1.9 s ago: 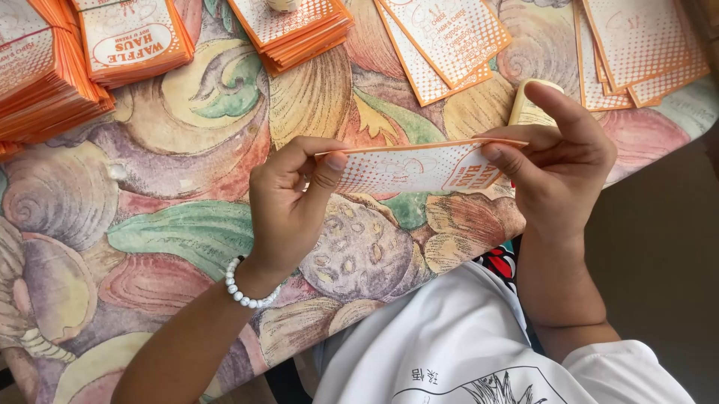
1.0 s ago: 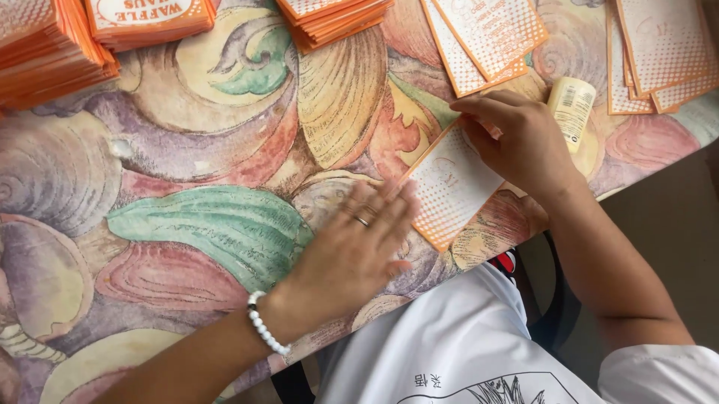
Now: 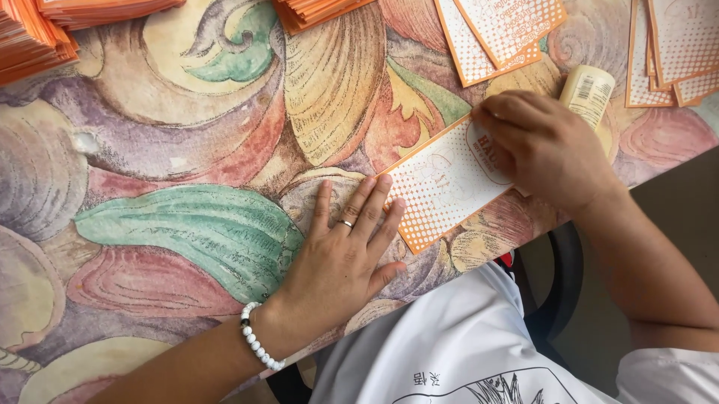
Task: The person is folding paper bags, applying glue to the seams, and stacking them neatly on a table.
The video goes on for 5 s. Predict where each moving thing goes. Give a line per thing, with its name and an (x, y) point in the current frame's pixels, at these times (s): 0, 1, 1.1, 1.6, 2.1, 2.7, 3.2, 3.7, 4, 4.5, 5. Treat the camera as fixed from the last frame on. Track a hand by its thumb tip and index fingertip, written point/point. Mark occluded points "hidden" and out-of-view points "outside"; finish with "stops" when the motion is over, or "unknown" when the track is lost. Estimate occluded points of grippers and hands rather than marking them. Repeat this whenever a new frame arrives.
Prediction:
orange and white Waffle Haus paper bag: (452, 183) (442, 172) (453, 171) (453, 171) (462, 210) (512, 198) (508, 183) (515, 199) (502, 176) (557, 143) (676, 30)
left hand: (409, 267)/(405, 200) (378, 271)/(412, 225) (379, 260)/(393, 203) (374, 254)/(386, 214) (408, 301)/(418, 281) (470, 207)/(463, 162) (466, 189)/(460, 194) (485, 202)/(508, 178) (462, 171)/(470, 166) (443, 119)/(457, 121) (441, 65)/(455, 33)
right hand: (496, 131)/(474, 112) (457, 175)/(448, 179) (417, 231)/(422, 226) (431, 266)/(417, 248) (471, 289)/(466, 292) (512, 252)/(501, 238) (502, 222)/(500, 203) (502, 223)/(509, 218) (518, 214)/(521, 205) (576, 180)/(577, 183) outside

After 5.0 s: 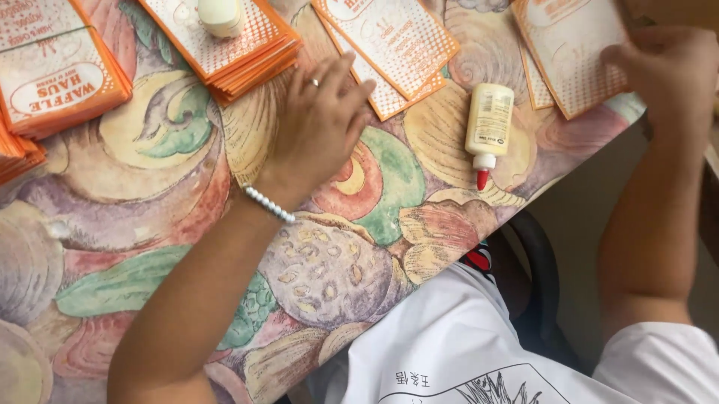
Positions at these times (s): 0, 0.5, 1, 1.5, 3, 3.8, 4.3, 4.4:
orange and white Waffle Haus paper bag: (575, 43) (563, 66) stops
orange and white Waffle Haus paper bag: (391, 31) (385, 35) (392, 49) (374, 127) (356, 154) (355, 157) stops
glue bottle with red nozzle: (489, 127) (489, 127) (489, 127) (489, 127) (434, 225) (441, 224) (446, 226) (453, 213)
left hand: (366, 112)/(372, 85) (370, 123)/(373, 95) (366, 89)/(371, 51) (351, 201)/(339, 173) (376, 238)/(396, 166) stops
right hand: (614, 50)/(638, 49) (428, 55)/(440, 11) (437, 64)/(434, 76) (466, 117)/(504, 78) (402, 240)/(415, 212) (405, 231)/(415, 211) (409, 226)/(422, 210) (417, 210)/(430, 197)

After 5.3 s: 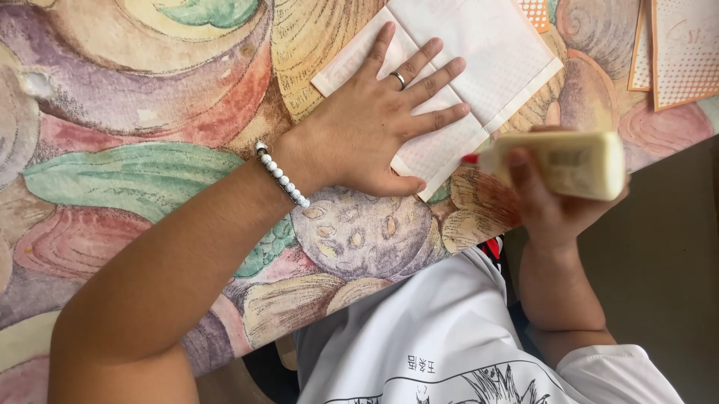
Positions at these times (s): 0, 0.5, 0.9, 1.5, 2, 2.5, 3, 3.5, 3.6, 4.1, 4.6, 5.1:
glue bottle with red nozzle: (555, 164) (586, 142) (586, 137) (645, 141) (662, 158) (542, 184) (546, 185) (568, 173) (565, 175) (605, 151) (625, 137) (632, 139)
left hand: (422, 189)/(470, 108) (423, 188)/(471, 108) (421, 189)/(471, 108) (435, 185)/(452, 104) (482, 143)/(490, 90) (429, 179)/(455, 139) stops
right hand: (513, 153)/(550, 152) (549, 127)/(588, 130) (553, 120)/(586, 118) (621, 120)/(709, 115) (647, 143)/(659, 136) (500, 181)/(515, 162) (508, 173)/(526, 160) (532, 159)/(558, 155) (532, 161)/(550, 155) (573, 137)/(612, 133) (598, 121)/(666, 120) (612, 122)/(676, 111)

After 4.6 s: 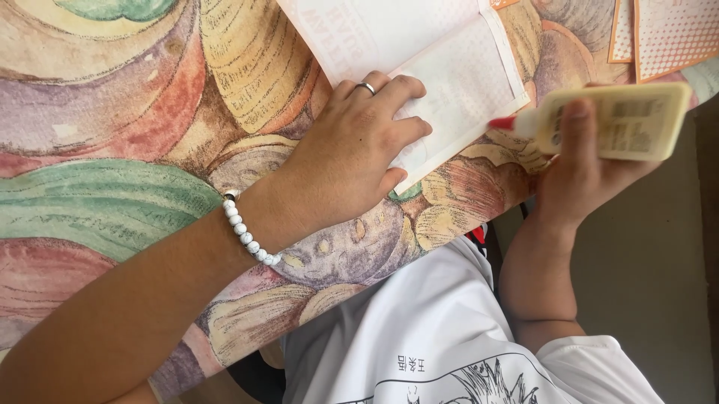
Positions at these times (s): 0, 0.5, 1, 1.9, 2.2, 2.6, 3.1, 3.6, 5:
orange and white Waffle Haus paper bag: (409, 59) (410, 58) (409, 58) (365, 95) (364, 99) (373, 103) (393, 205) (459, 261) (465, 192)
glue bottle with red nozzle: (604, 122) (610, 125) (622, 118) (584, 94) (620, 102) stops
left hand: (398, 179)/(421, 137) (398, 178)/(422, 137) (399, 179)/(422, 136) (351, 180)/(362, 175) (337, 178)/(357, 174) (330, 174)/(350, 180) (175, 68)/(267, 73) (449, 211)/(453, 206) (438, 186)/(447, 161)
right hand: (577, 102)/(648, 98) (592, 102)/(659, 87) (604, 96)/(676, 93) (560, 86)/(638, 38) (446, 80)/(476, 14) (425, 93)/outside (491, 251)/(506, 184) (538, 234)/(557, 144) (500, 169)/(704, 14)

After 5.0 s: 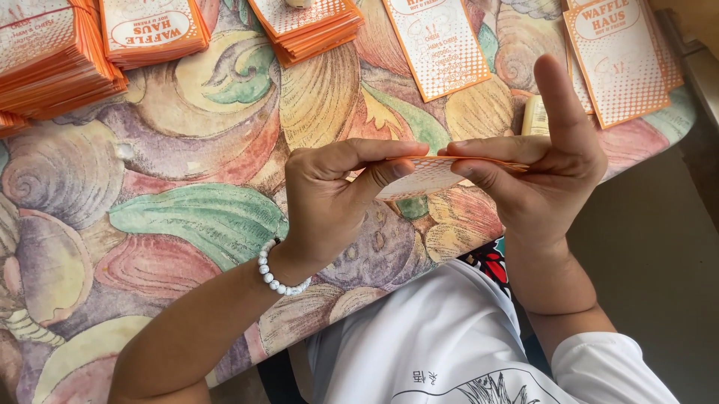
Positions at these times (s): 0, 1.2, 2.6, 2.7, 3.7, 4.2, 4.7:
orange and white Waffle Haus paper bag: (433, 175) (434, 161) (427, 125) (432, 124) (427, 166) (407, 161) (409, 171)
left hand: (409, 164)/(414, 150) (387, 145)/(382, 131) (365, 109)/(359, 91) (367, 105)/(362, 97) (369, 138)/(361, 114) (397, 219)/(388, 164) (361, 234)/(362, 177)
right hand: (461, 166)/(551, 69) (488, 173)/(531, 91) (485, 129)/(530, 57) (491, 130)/(539, 55) (455, 114)/(455, 105) (395, 172)/(385, 153) (451, 141)/(444, 124)

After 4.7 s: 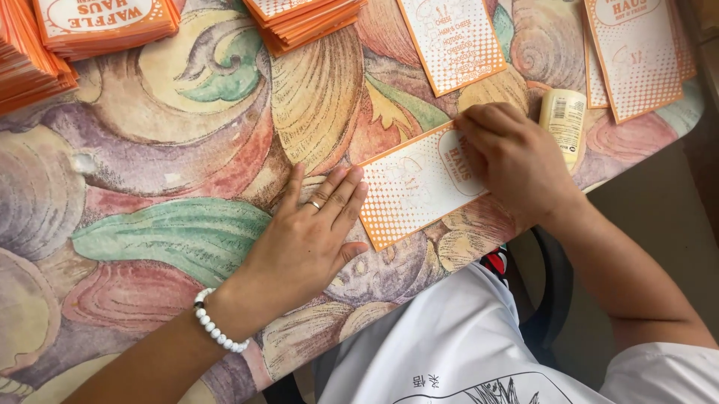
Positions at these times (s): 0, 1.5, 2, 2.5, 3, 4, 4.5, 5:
orange and white Waffle Haus paper bag: (427, 182) (459, 205) (640, 32) (646, 25) stops
orange and white Waffle Haus paper bag: (451, 31) (451, 31) (451, 31) (456, 8) outside (444, 133) (438, 133) (417, 124)
glue bottle with red nozzle: (563, 130) (563, 130) (563, 130) (563, 130) (563, 130) (562, 134) (656, 126) (489, 207)
left hand: (370, 248)/(369, 184) (435, 329)/(447, 305) (415, 297)/(427, 270) (375, 244)/(381, 213) (373, 226)/(379, 198) (400, 170)/(441, 146) (401, 219)/(442, 152) (407, 213)/(432, 133)
right hand: (464, 141)/(455, 121) (516, 219)/(523, 192) (675, 4)/(694, 34) (453, 73)/(483, 3) (501, 38)/(498, 41) (557, 127)/(601, 95) (607, 130)/(620, 110) (446, 214)/(457, 190)

